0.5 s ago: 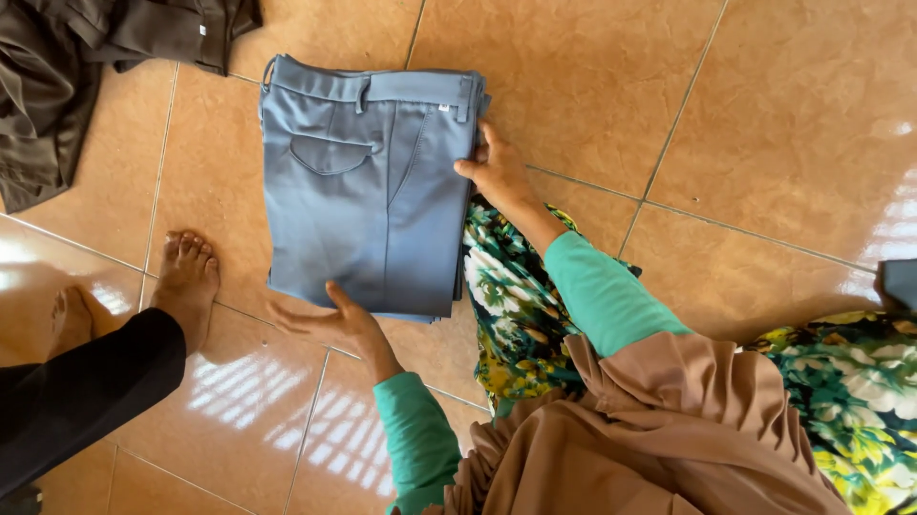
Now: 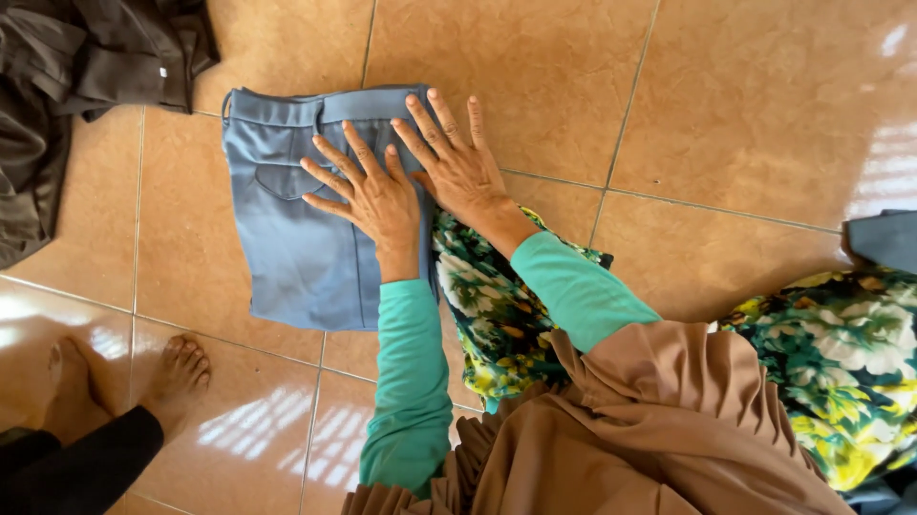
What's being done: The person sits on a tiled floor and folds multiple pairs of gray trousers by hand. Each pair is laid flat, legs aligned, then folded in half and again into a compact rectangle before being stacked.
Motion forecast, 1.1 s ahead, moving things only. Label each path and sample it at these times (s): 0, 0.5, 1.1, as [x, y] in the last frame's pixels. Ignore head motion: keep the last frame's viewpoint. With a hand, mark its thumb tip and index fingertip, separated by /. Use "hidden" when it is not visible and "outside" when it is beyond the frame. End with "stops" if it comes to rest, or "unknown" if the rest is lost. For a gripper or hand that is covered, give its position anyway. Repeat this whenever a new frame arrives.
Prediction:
left hand: [393, 143]/[345, 124] [633, 141]/[625, 97] outside
right hand: [410, 169]/[396, 115] [644, 145]/[685, 97] outside

